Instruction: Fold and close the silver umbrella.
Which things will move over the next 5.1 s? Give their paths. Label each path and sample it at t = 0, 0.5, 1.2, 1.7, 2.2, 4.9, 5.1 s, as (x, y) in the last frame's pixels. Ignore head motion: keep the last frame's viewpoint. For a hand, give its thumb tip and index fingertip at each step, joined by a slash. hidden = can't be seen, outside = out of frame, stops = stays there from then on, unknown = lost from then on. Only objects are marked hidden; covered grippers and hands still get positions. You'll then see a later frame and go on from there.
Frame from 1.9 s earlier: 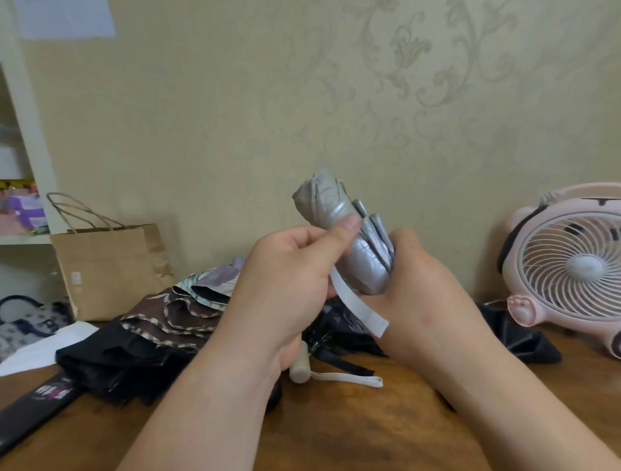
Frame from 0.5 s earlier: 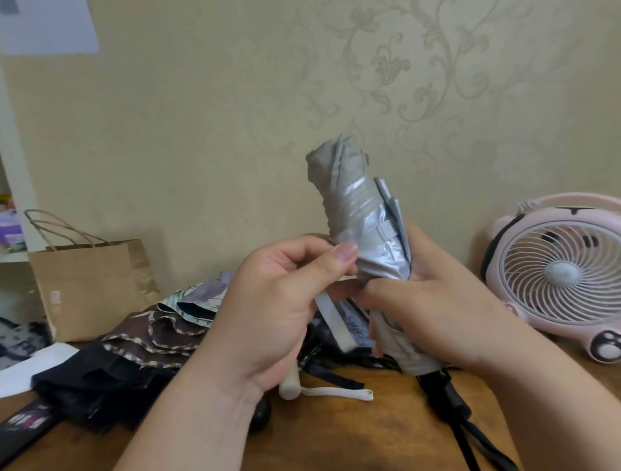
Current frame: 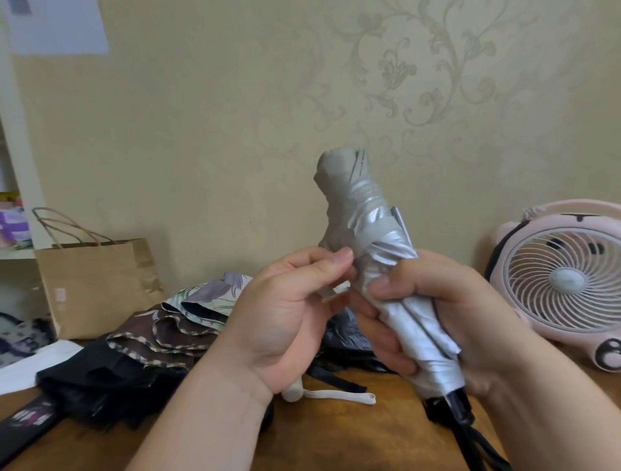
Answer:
silver folding umbrella: (390, 267) (351, 274) (328, 238) (333, 243) (357, 250) hidden hidden
left hand: (353, 255)/(351, 275) (347, 251)/(326, 272) (303, 220)/(317, 246) (325, 227)/(320, 252) (343, 231)/(346, 245) unknown
right hand: (376, 296)/(365, 286) (334, 303)/(316, 318) (314, 316)/(348, 309) (326, 313)/(333, 326) (343, 253)/(365, 199) unknown

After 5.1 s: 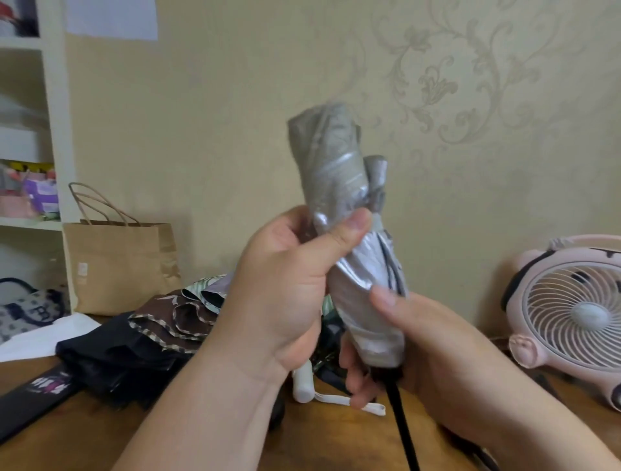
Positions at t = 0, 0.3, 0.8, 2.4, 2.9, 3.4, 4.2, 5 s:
silver folding umbrella: hidden (322, 244) (297, 258) hidden hidden (338, 455) outside (288, 440)

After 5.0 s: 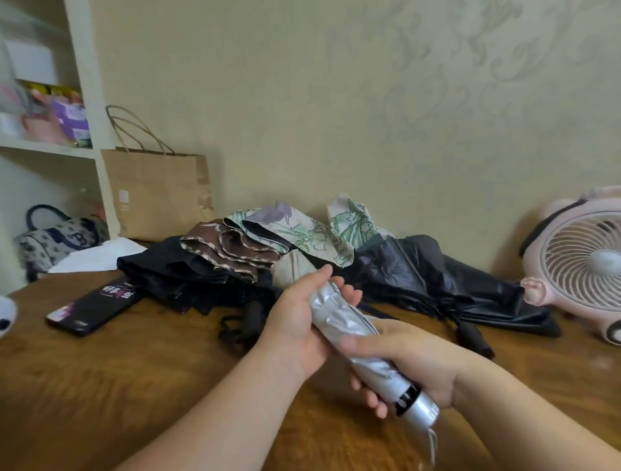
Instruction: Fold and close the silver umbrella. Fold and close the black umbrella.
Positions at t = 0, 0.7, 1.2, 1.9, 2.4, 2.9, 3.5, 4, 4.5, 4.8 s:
silver folding umbrella: (347, 332) (355, 320) (544, 285) (530, 297) (521, 312) stops
black folding umbrella: (427, 282) (427, 282) (427, 282) (421, 275) (417, 286) (410, 289) (543, 215) (473, 138) (406, 275) (404, 275)
left hand: (339, 267)/(344, 285) (348, 278)/(324, 273) (431, 373)/(446, 366) (479, 348)/(471, 346) (433, 313)/(416, 302) (363, 302)/(357, 320) (376, 307)/(369, 323) (377, 286)/(353, 272) (351, 282)/(332, 275) (349, 271)/(303, 262)
right hand: (336, 347)/(333, 350) (374, 377)/(379, 349) (538, 304)/(542, 287) (520, 321)/(526, 301) (410, 352)/(443, 377) (442, 336)/(443, 354) (539, 276)/(509, 273) (501, 273)/(471, 274) (448, 329)/(439, 347) (453, 332)/(440, 344)

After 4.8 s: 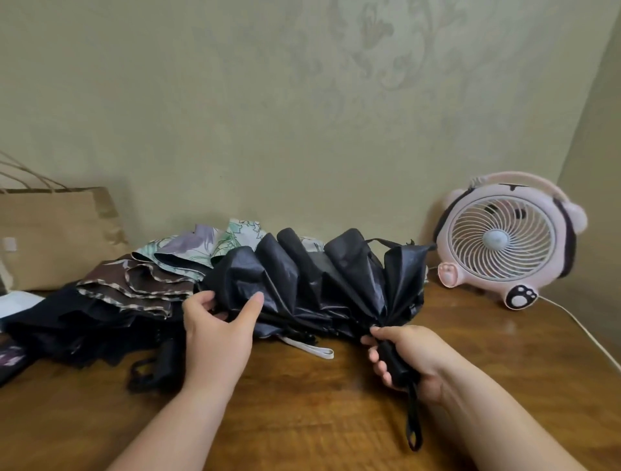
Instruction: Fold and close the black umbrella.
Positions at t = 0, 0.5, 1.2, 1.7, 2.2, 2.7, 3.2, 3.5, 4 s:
black folding umbrella: (325, 282) (329, 239) (398, 350) (335, 371) (299, 374) (323, 379) (292, 351) (301, 342) (313, 343)
left hand: (258, 290)/(213, 288) (294, 315)/(286, 297) (185, 244)/(195, 263) (322, 275)/(311, 226) (315, 252)/(295, 260) (321, 260)/(296, 247) (295, 259)/(288, 227) (306, 240)/(285, 242) (307, 263)/(307, 242)
right hand: (369, 329)/(359, 343) (399, 245)/(409, 275) (326, 171)/(358, 150) (263, 180)/(272, 158) (320, 433)/(351, 338) (344, 280)/(381, 304) (293, 258)/(283, 258) (330, 260)/(329, 272) (338, 243)/(350, 252)

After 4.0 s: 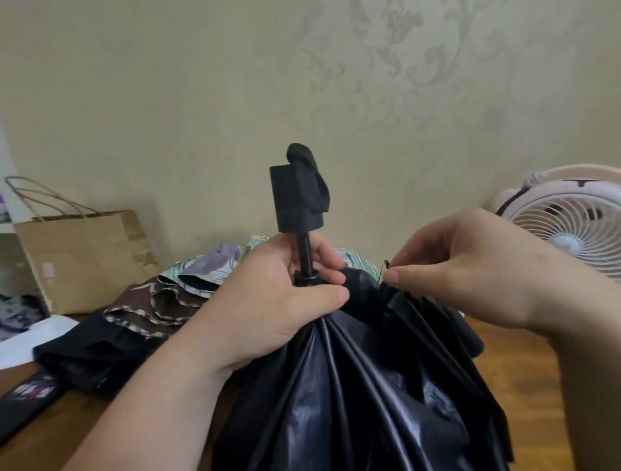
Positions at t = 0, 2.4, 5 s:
black folding umbrella: (354, 388) (325, 398) (387, 432)
left hand: (342, 292)/(342, 266) (337, 305)/(338, 274) unknown
right hand: (379, 266)/(394, 275) (331, 302)/(329, 300) (328, 275)/(347, 292)

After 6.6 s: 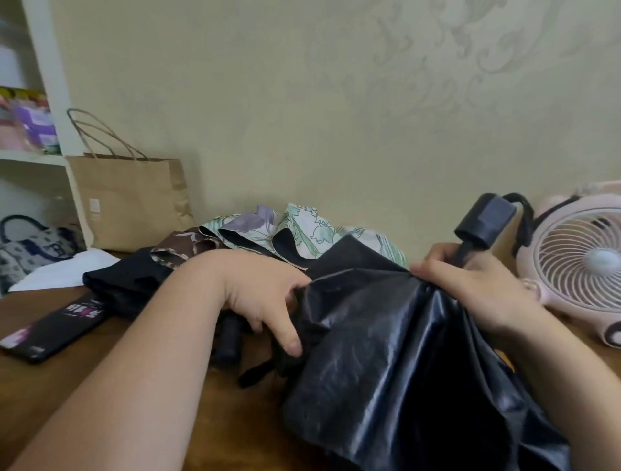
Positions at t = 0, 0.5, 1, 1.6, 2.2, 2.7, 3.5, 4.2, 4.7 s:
black folding umbrella: (398, 359) (444, 363) (467, 377) (499, 428) (442, 375) (440, 364) (471, 262) (383, 309) (389, 293)
left hand: (296, 355)/(317, 322) (313, 218)/(312, 239) (443, 213)/(404, 232) (486, 423)/(522, 326) (465, 339)/(452, 320) (448, 357)/(464, 354) (425, 275)/(369, 183) (343, 334)/(327, 297) (420, 390)/(394, 369)

